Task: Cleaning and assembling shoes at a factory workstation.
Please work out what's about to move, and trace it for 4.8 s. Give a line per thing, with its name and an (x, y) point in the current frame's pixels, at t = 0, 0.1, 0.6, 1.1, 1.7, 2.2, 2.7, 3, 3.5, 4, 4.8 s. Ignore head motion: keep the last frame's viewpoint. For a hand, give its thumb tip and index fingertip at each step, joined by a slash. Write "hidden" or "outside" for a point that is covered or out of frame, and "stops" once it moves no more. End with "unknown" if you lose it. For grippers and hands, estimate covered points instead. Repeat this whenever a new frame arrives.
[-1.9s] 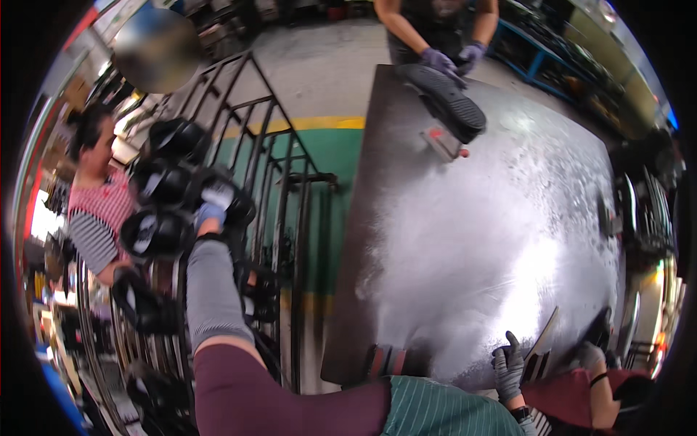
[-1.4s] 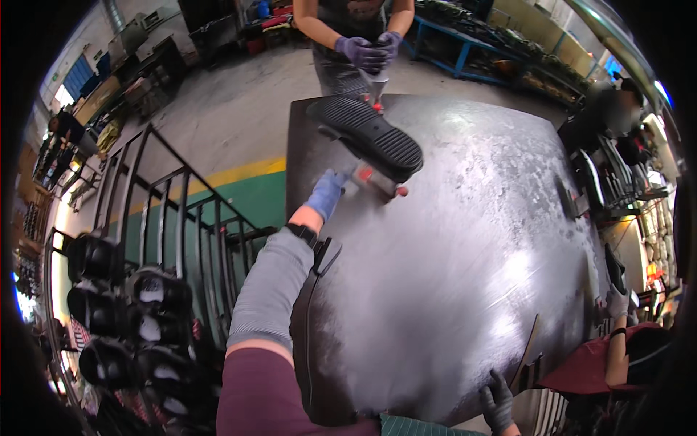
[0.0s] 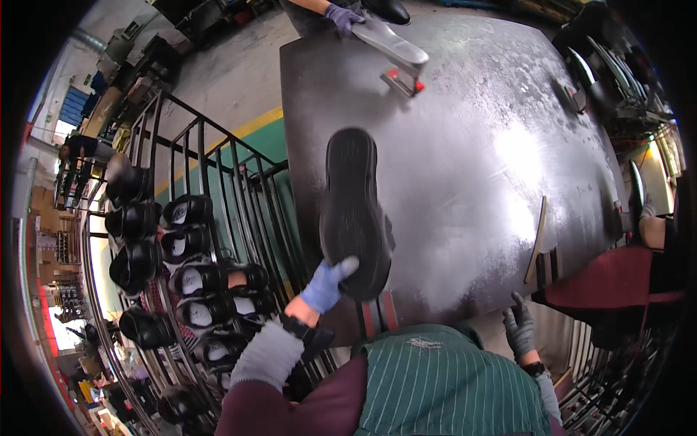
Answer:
black leather loafer: (355, 213) (361, 260) (371, 332) (372, 364) (404, 409) (446, 283) (436, 244) (436, 244) (436, 244) (428, 339) (250, 249)
black leather loafer: (387, 11) (387, 11) (387, 11) (387, 11) (387, 11) (387, 11) (330, 224) (448, 162) (456, 235) (392, 368) (238, 220)
metal shoe last on stand: hidden hidden (391, 314) (384, 329) (371, 354) (370, 349) (363, 315) (369, 267) (388, 207) stops
metal heel piece of last: hidden hidden hidden hidden (373, 332) (365, 294) (364, 271) (382, 218) (414, 157) stops
left hand: (355, 261)/(361, 244) (357, 305)/(362, 290) (378, 384)/(376, 361) (364, 296)/(366, 281) (409, 422)/(393, 393) (374, 380)/(360, 364) (380, 355)/(368, 337) (368, 312)/(358, 294) (482, 258)/(462, 242) (392, 353)/(395, 330) (245, 241)/(244, 245)
right hand: (510, 313)/(515, 296) (507, 310)/(511, 292) (430, 328)/(426, 300) (356, 302)/(350, 289) (409, 371)/(395, 358) (466, 339)/(470, 329) (381, 178)/(381, 177) (464, 206)/(470, 202) (502, 248)/(514, 228) (515, 294)/(510, 281) (496, 271)/(494, 258)

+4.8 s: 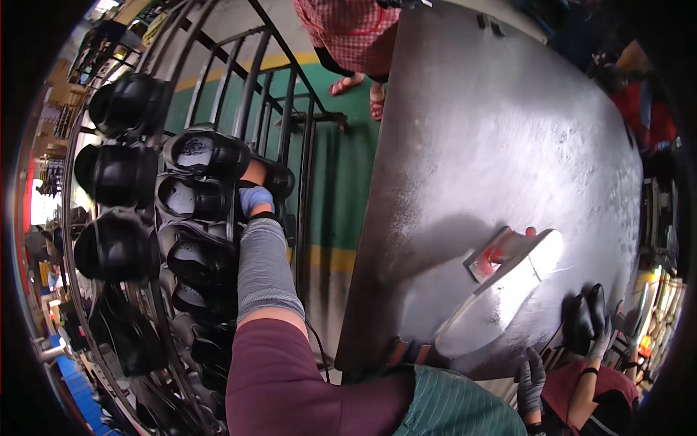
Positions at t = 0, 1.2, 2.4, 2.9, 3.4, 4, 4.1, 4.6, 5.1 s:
black leather loafer: (261, 205) (293, 326) (293, 326) hidden hidden hidden hidden hidden hidden
black leather loafer: (267, 175) (285, 272) (285, 272) hidden hidden hidden hidden hidden hidden
metal shoe last on stand: (501, 292) (484, 317) (443, 399) stops
metal heel piece of last: (546, 252) (463, 350) (419, 423) (514, 423) (537, 426) (508, 407) (481, 400) (411, 414) hidden
black shoe upper with white insole: (577, 322) (577, 322) (577, 322) (577, 322) (560, 321) (514, 359) (481, 341) (422, 368) (452, 418)
left hand: (259, 195)/(257, 198) (473, 312)/(478, 302) (417, 417)/(402, 405) (531, 405)/(526, 393) (549, 334)/(543, 331) (472, 391)/(473, 357) (441, 372)/(439, 328) (458, 357)/(461, 325) (449, 411)/(462, 384)
right hand: (525, 360)/(528, 347) (474, 350)/(471, 321) (391, 398)/(387, 396) (523, 416)/(513, 423) (538, 432)/(530, 428) (516, 406)/(506, 390) (494, 385)/(473, 389) (411, 401)/(396, 403) (386, 394)/(389, 383)

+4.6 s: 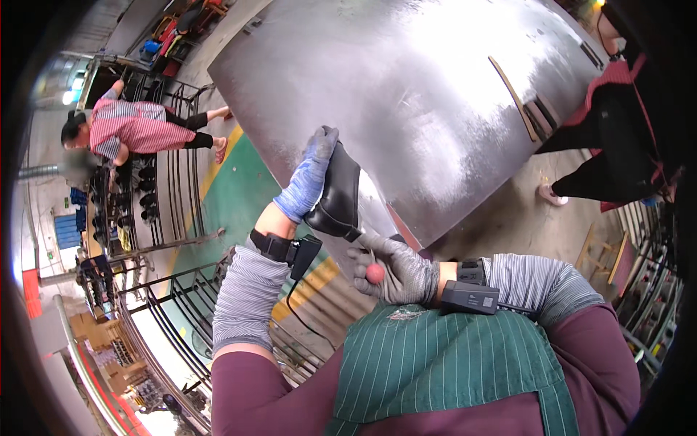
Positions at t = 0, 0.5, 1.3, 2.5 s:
black shoe upper with white insole: (335, 191) (394, 197) (398, 187) outside
left hand: (328, 145)/(334, 133) (430, 209)/(399, 167) (418, 202)/(378, 171) (433, 39)/(421, 32)
right hand: (367, 232)/(353, 246) (405, 270)/(403, 259) (415, 271)/(418, 253) (544, 139)/(555, 128)

